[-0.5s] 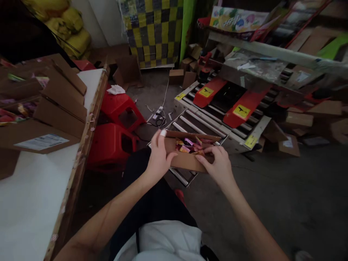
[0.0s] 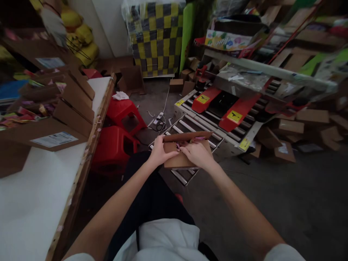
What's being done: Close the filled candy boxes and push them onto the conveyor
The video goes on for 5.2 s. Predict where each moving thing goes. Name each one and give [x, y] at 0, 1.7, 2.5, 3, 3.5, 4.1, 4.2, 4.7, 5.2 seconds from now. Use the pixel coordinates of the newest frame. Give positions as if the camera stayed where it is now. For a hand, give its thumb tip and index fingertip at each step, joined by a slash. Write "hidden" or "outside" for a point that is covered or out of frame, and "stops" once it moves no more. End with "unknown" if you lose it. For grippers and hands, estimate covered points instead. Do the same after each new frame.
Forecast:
cardboard candy box: [48, 130] [49, 130] [0, 209] [99, 167] [191, 152] [182, 149] [183, 149] [186, 150] [188, 150]
left hand: [179, 153]/[168, 138] [36, 135]/[33, 137] outside unknown
right hand: [182, 148]/[179, 151] [170, 155]/[169, 148] [37, 215]/[28, 194] [129, 163]/[137, 136] [207, 151]/[213, 142] [193, 140]/[197, 144] [193, 141]/[197, 138] [179, 143]/[182, 143] [184, 147]/[182, 144]

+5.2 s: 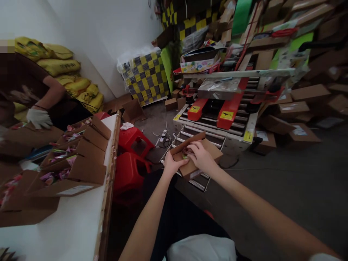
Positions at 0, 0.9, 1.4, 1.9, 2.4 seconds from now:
cardboard candy box: [195, 156] [198, 158] [201, 158] [191, 131] hidden
cardboard candy box: [73, 176] [73, 176] [73, 176] [68, 187] [62, 203]
left hand: [188, 162]/[176, 152] [187, 158]/[182, 156] [185, 175]/[188, 169] [81, 186]/[74, 182] [53, 222]/[58, 212]
right hand: [189, 154]/[187, 152] [194, 155]/[198, 141] [186, 179]/[189, 156] [182, 128]/[184, 126] unknown

